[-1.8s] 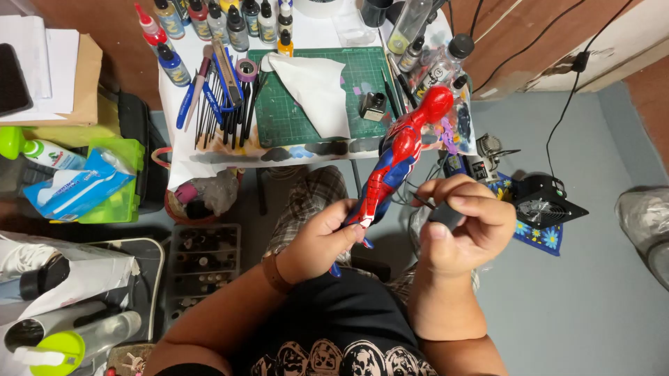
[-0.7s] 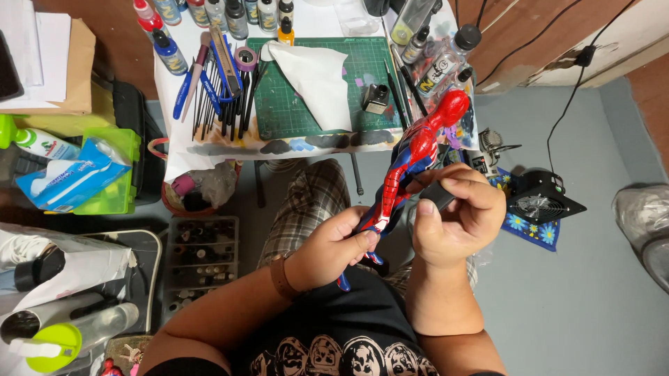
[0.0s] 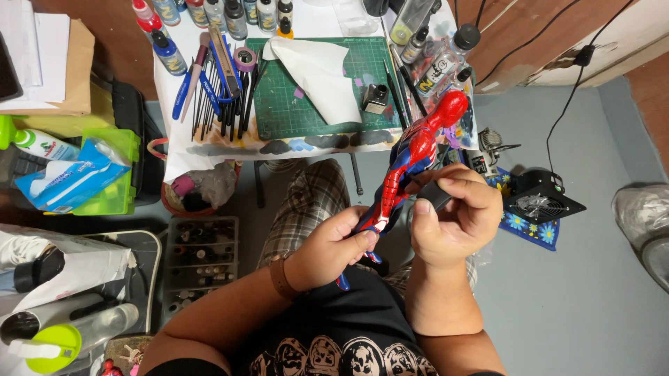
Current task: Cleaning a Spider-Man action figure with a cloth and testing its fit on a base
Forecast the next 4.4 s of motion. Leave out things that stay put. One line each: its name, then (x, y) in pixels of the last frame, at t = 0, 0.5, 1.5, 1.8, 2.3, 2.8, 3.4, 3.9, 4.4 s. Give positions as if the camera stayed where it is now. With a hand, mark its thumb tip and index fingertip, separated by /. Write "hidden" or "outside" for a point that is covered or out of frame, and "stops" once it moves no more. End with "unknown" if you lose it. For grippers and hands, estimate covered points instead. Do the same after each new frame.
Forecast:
red and blue Spider-Man figure: (406, 172) (406, 173) (408, 172) (402, 175) (395, 176) (384, 166) (326, 150) (327, 144) (357, 145)
black bottle cap with brush applicator: (434, 194) (436, 193) (449, 208) (453, 219) (458, 227) (505, 222) (437, 118) (390, 82) hidden
left hand: (372, 234)/(383, 217) (371, 235)/(382, 218) (374, 234)/(385, 219) (374, 235)/(379, 226) (372, 234)/(371, 227) (366, 224)/(371, 211) (331, 204)/(342, 188) (327, 200)/(338, 190) (345, 200)/(354, 196)
right hand: (415, 200)/(444, 186) (416, 198)/(443, 185) (429, 215)/(450, 195) (419, 222)/(440, 201) (406, 226)/(430, 204) (472, 231)/(488, 207) (420, 125)/(437, 105) (385, 92)/(386, 72) (392, 178)/(386, 164)

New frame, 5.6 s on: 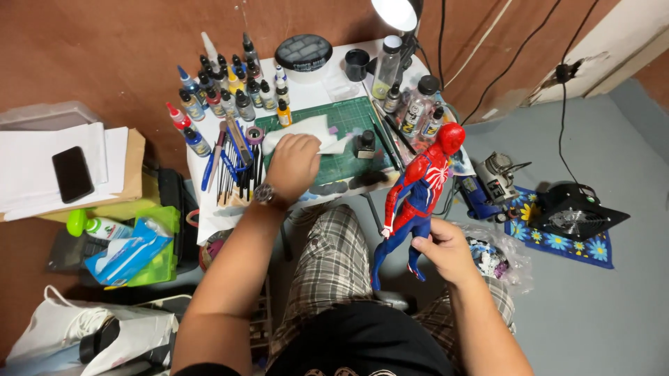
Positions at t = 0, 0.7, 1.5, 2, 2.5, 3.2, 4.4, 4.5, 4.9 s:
red and blue Spider-Man figure: (421, 193) (413, 198) (409, 200) (408, 203) (408, 203) (409, 200) (417, 195) stops
white tissue cloth: (311, 133) (357, 207) (350, 227) (352, 226) (352, 227) (358, 225) (330, 217) stops
left hand: (318, 155)/(319, 150) (342, 187)/(327, 195) (369, 198)/(339, 206) (373, 194)/(334, 200) (376, 196)/(336, 201) (376, 194)/(342, 199) (341, 175)/(312, 195) (342, 177)/(317, 196) (345, 179)/(320, 192)
right hand: (413, 239)/(417, 239) (405, 243)/(410, 244) (402, 240)/(415, 247) (401, 241)/(414, 248) (400, 243)/(413, 248) (402, 242)/(417, 249) (407, 239)/(410, 237) stops

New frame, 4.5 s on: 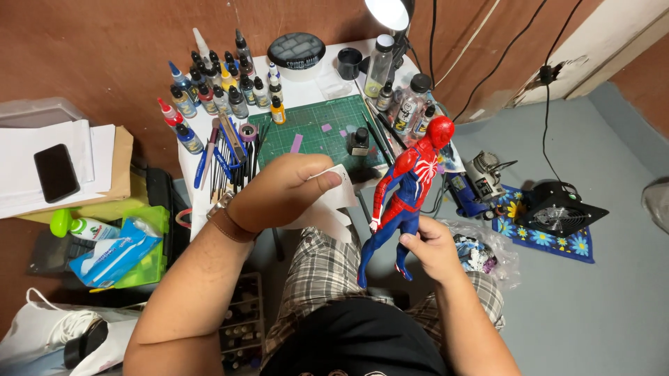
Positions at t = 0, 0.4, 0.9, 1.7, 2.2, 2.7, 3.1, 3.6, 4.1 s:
white tissue cloth: (330, 204) (335, 203) (335, 195) (351, 185) (361, 202) (355, 227) stops
left hand: (339, 170)/(314, 189) (342, 173)/(317, 186) (315, 169)/(335, 169) (351, 172)/(355, 166) (371, 173)/(368, 177) (383, 185)/(371, 186) (376, 186)/(366, 184) stops

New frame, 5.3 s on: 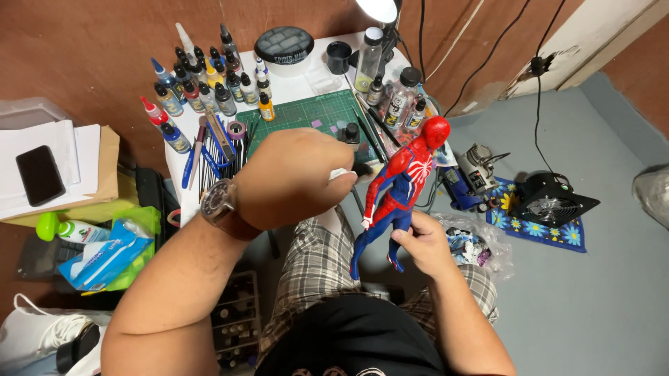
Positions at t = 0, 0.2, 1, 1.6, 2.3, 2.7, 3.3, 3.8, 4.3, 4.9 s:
white tissue cloth: (334, 198) (324, 202) (297, 118) (288, 126) (278, 135) stops
left hand: (346, 172)/(341, 172) (334, 168)/(329, 170) (279, 109)/(276, 105) (296, 131)/(319, 138) (360, 306)/(365, 309) (346, 220)/(368, 176) (339, 217)/(359, 173) (342, 199)/(366, 186) (346, 221)/(373, 186) (344, 218)/(371, 181)
right hand: (387, 233)/(394, 239) (393, 226)/(399, 233) (392, 227)/(394, 230) (392, 230)/(394, 229) (402, 231)/(396, 223) (397, 235)/(390, 231) (396, 236)/(388, 227) (392, 236)/(392, 231) stops

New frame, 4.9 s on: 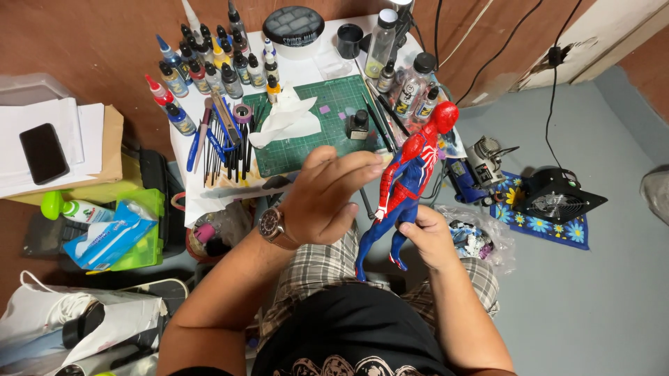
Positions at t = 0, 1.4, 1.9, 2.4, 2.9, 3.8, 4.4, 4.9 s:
red and blue Spider-Man figure: (410, 181) (415, 173) (358, 182) (327, 167) (328, 160) (344, 163) (405, 160) (414, 168)
black bottle cap with brush applicator: (361, 117) (361, 117) (361, 117) (363, 115) (365, 112) (419, 136) (452, 224) (465, 220)
left hand: (355, 203)/(385, 165) (332, 210)/(335, 212) (344, 241)/(351, 230) (316, 220)/(317, 215) (317, 214)/(317, 214) (334, 214)/(336, 213) (414, 217)/(418, 204) (419, 217)/(424, 208)
right hand: (398, 224)/(399, 222) (404, 221)/(403, 218) (362, 229)/(368, 227) (360, 124)/(373, 107) (357, 118)/(365, 109) (428, 147)/(432, 127) (454, 244)/(470, 220) (458, 241)/(478, 212)

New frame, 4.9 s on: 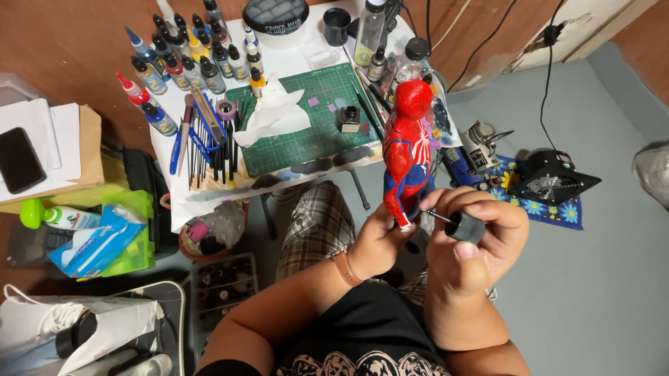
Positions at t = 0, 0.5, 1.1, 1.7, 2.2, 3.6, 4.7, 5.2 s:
red and blue Spider-Man figure: (408, 165) (412, 171) (423, 165) stops
black bottle cap with brush applicator: (465, 228) (456, 232) (455, 224) (445, 224) (442, 224) (446, 225) (440, 225) (437, 223)
left hand: (415, 217)/(420, 207) (419, 230)/(421, 226) (421, 231)/(425, 219) (418, 231)/(420, 218) (419, 228)/(421, 221) (418, 232)/(420, 221) (418, 228)/(420, 221) (422, 227)/(423, 221)
right hand: (458, 245)/(478, 213) (447, 256)/(466, 220) (442, 239)/(466, 212) (430, 235)/(456, 210) (426, 236)/(452, 211) (430, 238)/(455, 212) (426, 236)/(451, 213) (424, 236)/(450, 211)

